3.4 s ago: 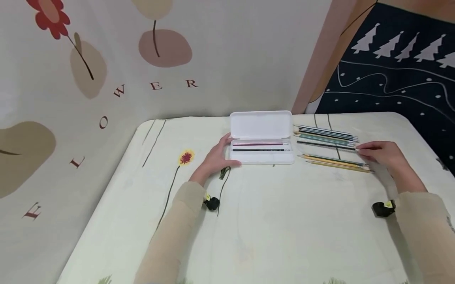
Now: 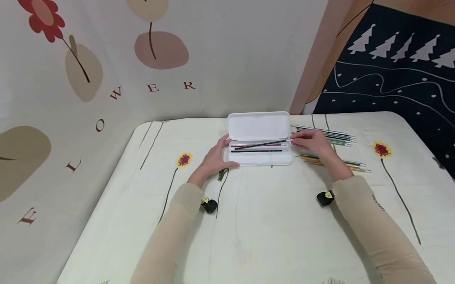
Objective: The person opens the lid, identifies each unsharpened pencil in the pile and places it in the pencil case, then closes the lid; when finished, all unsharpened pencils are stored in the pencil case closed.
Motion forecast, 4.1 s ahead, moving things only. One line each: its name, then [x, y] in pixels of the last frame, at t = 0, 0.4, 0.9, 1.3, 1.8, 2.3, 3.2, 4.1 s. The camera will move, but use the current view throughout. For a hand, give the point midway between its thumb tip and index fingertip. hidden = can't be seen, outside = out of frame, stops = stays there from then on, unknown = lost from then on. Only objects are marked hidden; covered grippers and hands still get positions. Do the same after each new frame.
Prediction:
right hand: [287, 139] [288, 139] [285, 141] [292, 139] [308, 137] [324, 133] [346, 135] [343, 144]

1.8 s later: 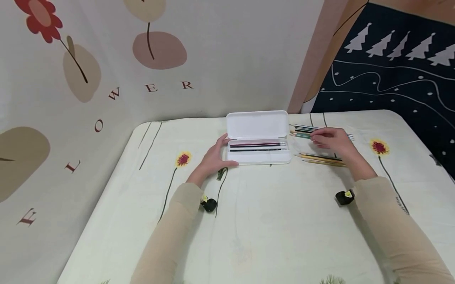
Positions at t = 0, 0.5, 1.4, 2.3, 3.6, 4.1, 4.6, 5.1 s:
yellow unsharpened pencil: hidden hidden [320, 135] [319, 138] [320, 130] [324, 121] [323, 117] [316, 119]
right hand: [306, 135] [322, 132] [344, 133] [341, 142] [346, 127] [351, 119] [351, 115] [346, 116]

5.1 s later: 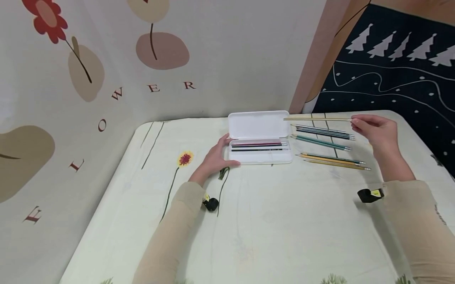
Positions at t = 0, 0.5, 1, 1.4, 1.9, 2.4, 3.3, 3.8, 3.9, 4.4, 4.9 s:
yellow unsharpened pencil: [318, 119] [309, 124] [300, 133] [294, 137] [287, 140] [277, 142] [262, 143] [260, 145] stops
right hand: [347, 117] [337, 119] [325, 125] [318, 129] [310, 132] [298, 134] [285, 139] [284, 139] [284, 139] [289, 138] [294, 136]

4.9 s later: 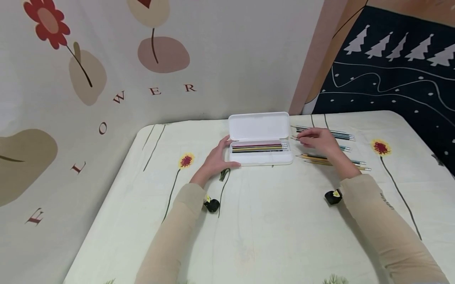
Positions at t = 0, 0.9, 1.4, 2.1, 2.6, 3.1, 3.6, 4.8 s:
right hand: [293, 137] [309, 134] [319, 133] [339, 130] [351, 135] [349, 140] [349, 143] [354, 133]

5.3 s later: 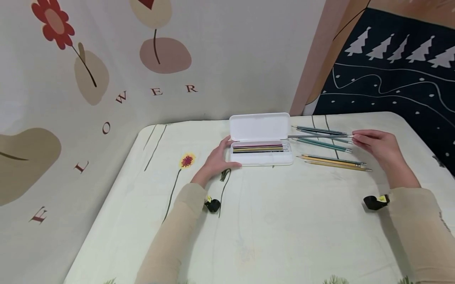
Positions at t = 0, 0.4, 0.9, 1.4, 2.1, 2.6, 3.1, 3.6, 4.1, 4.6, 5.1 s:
black-and-white striped unsharpened pencil: [321, 136] [314, 137] [302, 139] [288, 142] [271, 145] [264, 147] [261, 151] stops
right hand: [348, 133] [341, 133] [327, 132] [313, 133] [293, 136] [287, 139] [286, 140] [295, 137] [305, 134] [321, 130] [338, 129]

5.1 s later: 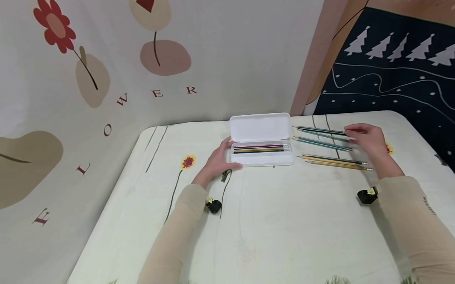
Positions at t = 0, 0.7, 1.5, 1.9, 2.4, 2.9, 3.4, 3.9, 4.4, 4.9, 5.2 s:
black unsharpened pencil: [324, 132] [326, 133] [326, 137] [329, 134] [321, 133] [303, 134] [278, 139] [262, 143] [259, 145] stops
right hand: [338, 128] [350, 133] [350, 138] [353, 137] [342, 133] [323, 131] [298, 134] [282, 137] [280, 138] [286, 120] [286, 121]

